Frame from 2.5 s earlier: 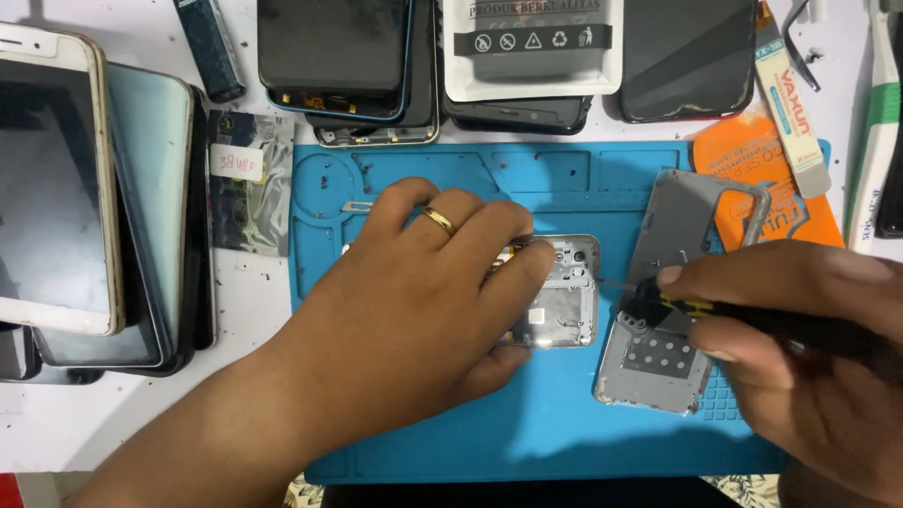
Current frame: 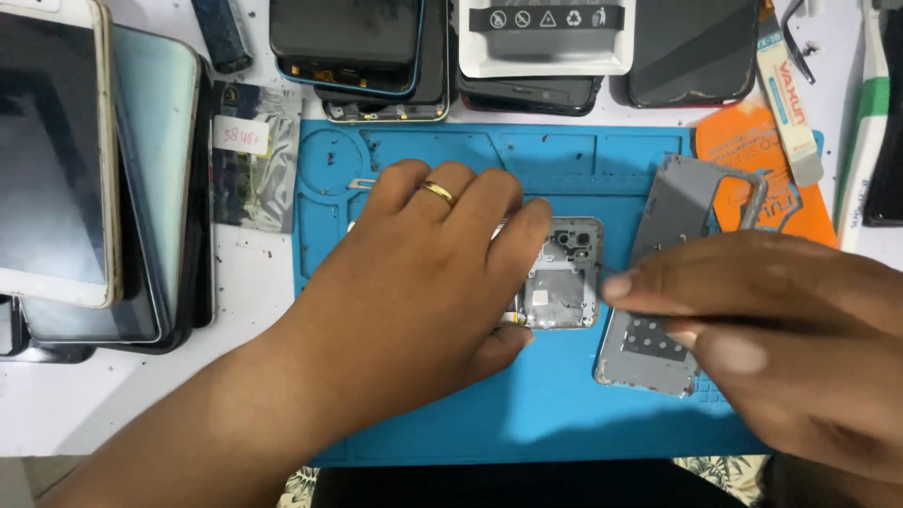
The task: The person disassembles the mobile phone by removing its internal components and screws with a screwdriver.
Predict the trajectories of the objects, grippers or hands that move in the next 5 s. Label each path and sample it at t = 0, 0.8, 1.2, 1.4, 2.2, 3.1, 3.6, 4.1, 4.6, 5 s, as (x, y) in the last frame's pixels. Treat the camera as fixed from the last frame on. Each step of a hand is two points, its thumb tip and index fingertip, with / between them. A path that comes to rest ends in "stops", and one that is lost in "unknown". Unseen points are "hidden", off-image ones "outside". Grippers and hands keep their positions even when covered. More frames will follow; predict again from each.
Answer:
opened silver phone with exposed battery: (491, 274) (458, 316) (485, 346) (471, 356) (457, 369) (452, 365) (451, 378) stops
black and yellow screwdriver: hidden (702, 304) (703, 274) (704, 276) (683, 299) (670, 312) (662, 308) (648, 313) (642, 313) (651, 311)
left hand: (512, 331)/(518, 221) (520, 292)/(486, 288) (575, 267)/(584, 198) (532, 172)/(603, 212) (534, 222)/(582, 266) (532, 226)/(578, 260) (533, 296)/(576, 277) (527, 306)/(563, 306) (521, 307)/(571, 296) (517, 306)/(570, 287)
right hand: (689, 347)/(690, 307) (760, 410)/(762, 297) (749, 342)/(715, 251) (747, 351)/(719, 266) (797, 327)/(805, 276) (681, 327)/(650, 272) (664, 326)/(608, 283) (670, 339)/(623, 266) (644, 316)/(651, 290) (633, 297)/(673, 333)

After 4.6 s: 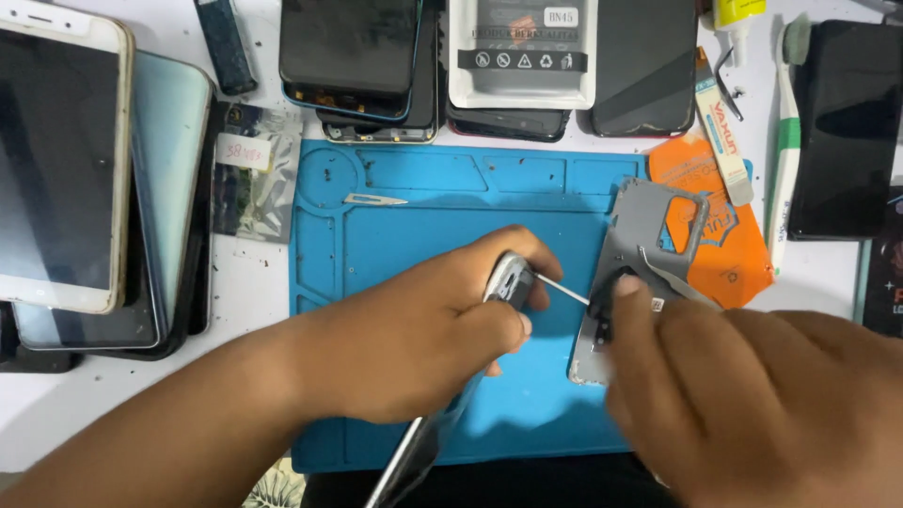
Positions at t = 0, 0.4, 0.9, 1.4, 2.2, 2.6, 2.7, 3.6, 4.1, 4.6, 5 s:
opened silver phone with exposed battery: (450, 385) (445, 384) (452, 376) (446, 382) (452, 379) (454, 380) (454, 381) (475, 391) (469, 391) (478, 392) (505, 388)
black and yellow screwdriver: (621, 320) (629, 318) (661, 312) (634, 327) (651, 326) (643, 322) (642, 323) (691, 325) (687, 339) (678, 339) (705, 330)
left hand: (516, 315)/(557, 307) (511, 315)/(555, 299) (519, 306)/(560, 290) (517, 306)/(554, 302) (518, 308)/(559, 288) (517, 311)/(555, 293) (517, 309)/(557, 294) (557, 256)/(592, 288) (536, 235)/(593, 270) (546, 240)/(599, 263) (555, 250)/(604, 306)
right hand: (622, 323)/(627, 300) (614, 305)/(647, 336) (648, 366)/(646, 304) (640, 375)/(652, 291) (639, 358)/(679, 332) (644, 362)/(643, 302) (637, 373)/(643, 301) (699, 369)/(691, 316) (700, 383)/(686, 312) (713, 401)/(696, 342) (729, 330)/(747, 295)

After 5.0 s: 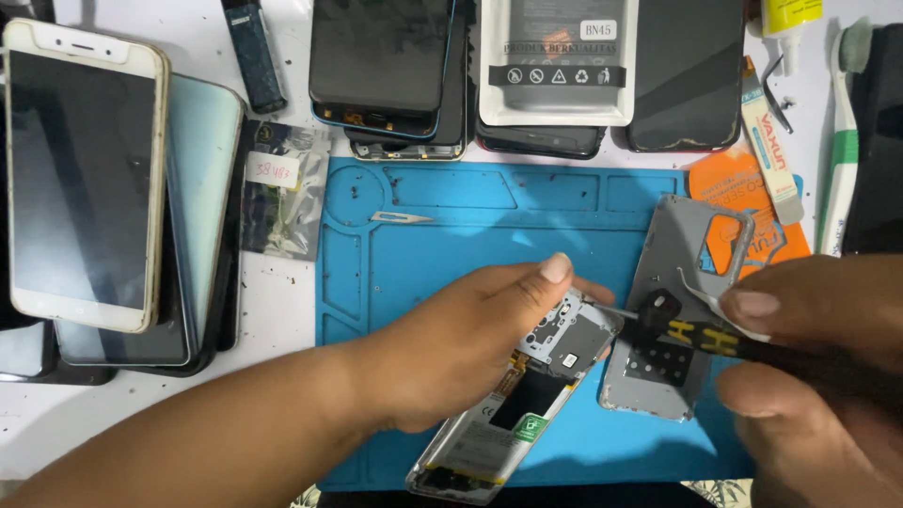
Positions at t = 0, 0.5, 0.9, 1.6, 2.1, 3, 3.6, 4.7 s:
opened silver phone with exposed battery: (514, 394) (521, 388) (523, 385) (527, 385) (530, 385) (514, 390) (525, 378) (529, 347)
black and yellow screwdriver: (720, 341) (723, 350) (726, 349) (713, 346) (728, 319) (590, 291) (692, 267) hidden
left hand: (564, 257)/(616, 314) (550, 237)/(608, 296) (552, 233)/(608, 292) (553, 232)/(611, 289) (554, 231)/(612, 290) (556, 243)/(612, 294) (537, 219)/(604, 266) (498, 179)/(599, 211)
right hand: (744, 342)/(765, 306) (750, 368)/(711, 320) (755, 350)/(706, 333) (746, 381)/(774, 338) (830, 357)/(785, 320) (609, 309)/(587, 215) (673, 286)/(706, 166) unknown

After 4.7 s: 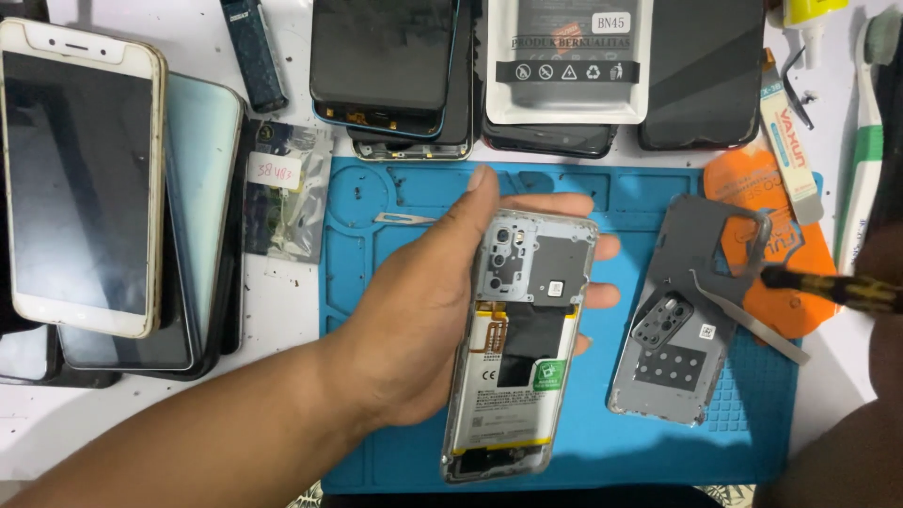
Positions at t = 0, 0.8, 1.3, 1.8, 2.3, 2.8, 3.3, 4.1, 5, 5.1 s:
opened silver phone with exposed battery: (518, 346) (501, 351) (494, 355) (487, 374) (484, 376) (478, 380) (473, 374) (473, 381) (467, 386) (465, 383)
black and yellow screwdriver: hidden (675, 339) (667, 344) (647, 344) (629, 344) (618, 349) (620, 349) (621, 365) (625, 354) (623, 352)
left hand: (484, 175)/(590, 207) (512, 209)/(588, 231) (519, 228)/(585, 233) (532, 246)/(572, 246) (524, 253)/(566, 250) (522, 254)/(556, 256) (522, 248)/(556, 255) (535, 257)/(560, 267) (513, 304)/(553, 271) (509, 305)/(553, 272)

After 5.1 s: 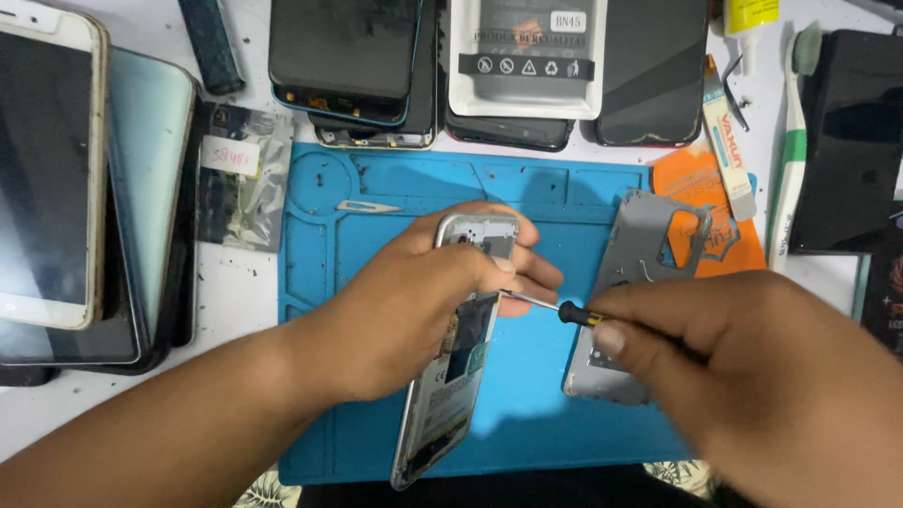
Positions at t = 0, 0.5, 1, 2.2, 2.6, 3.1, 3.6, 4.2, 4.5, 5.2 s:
opened silver phone with exposed battery: (453, 349) (458, 351) (458, 343) (465, 329) (477, 280) (591, 269) (484, 295) (468, 313) (465, 315) (465, 324)
black and yellow screwdriver: (600, 322) (592, 338) (593, 331) (608, 310) (672, 338) (865, 204) (659, 253) (839, 195) (757, 276) (674, 313)
left hand: (497, 270)/(537, 242) (506, 272)/(542, 247) (514, 264)/(546, 240) (498, 256)/(550, 218) (444, 176)/(531, 129) (436, 153)/(512, 166) (447, 333)/(474, 258) (452, 361)/(476, 266) (461, 378)/(456, 283) (461, 388)/(463, 292)
right hand: (609, 345)/(599, 368) (589, 347)/(621, 358) (586, 410)/(598, 332) (620, 340)/(597, 295) (624, 346)/(642, 355) (752, 219)/(793, 208) (601, 277)/(627, 266) (878, 250)/(841, 197) (826, 276)/(783, 265) (676, 343)/(699, 285)

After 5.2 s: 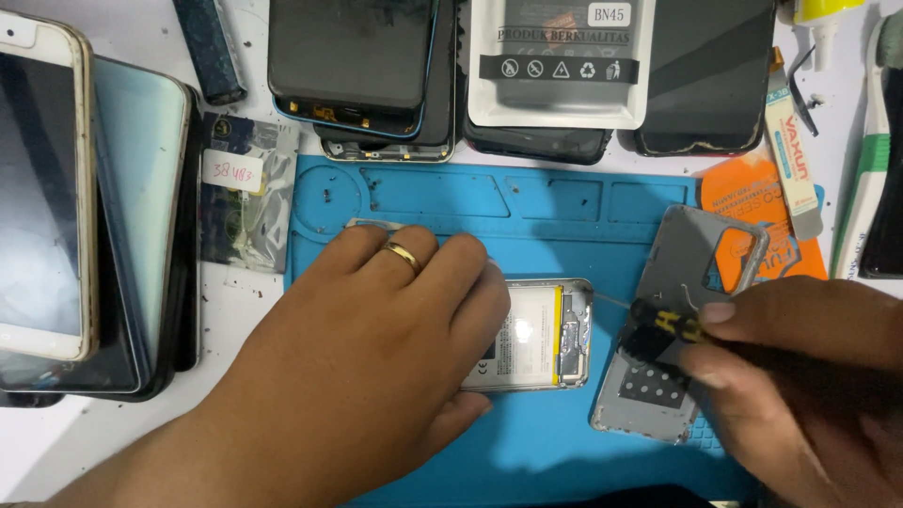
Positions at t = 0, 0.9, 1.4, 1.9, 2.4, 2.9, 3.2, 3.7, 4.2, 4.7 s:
opened silver phone with exposed battery: (473, 336) (473, 335) (477, 339) (471, 344) (489, 369) (459, 380) (466, 374) (433, 419) (429, 422) (437, 428)
black and yellow screwdriver: (698, 332) (658, 344) (690, 360) (660, 350) (680, 356) (701, 337) (699, 336) (677, 339) (664, 348) (650, 353)
left hand: (467, 401)/(470, 303) (467, 406)/(469, 306) (472, 409)/(471, 310) (468, 391)/(470, 313) (489, 408)/(476, 317) (497, 376)/(513, 338) (533, 392)/(520, 333) (488, 414)/(574, 209) (454, 390)/(534, 317) (469, 396)/(520, 337)
right hand: (699, 365)/(728, 302) (682, 384)/(685, 340) (700, 409)/(687, 355) (682, 403)/(694, 343) (709, 416)/(715, 360) (761, 437)/(744, 324) (738, 405)/(725, 316) (712, 407)/(690, 335) (703, 364)/(644, 311) (660, 363)/(606, 327)

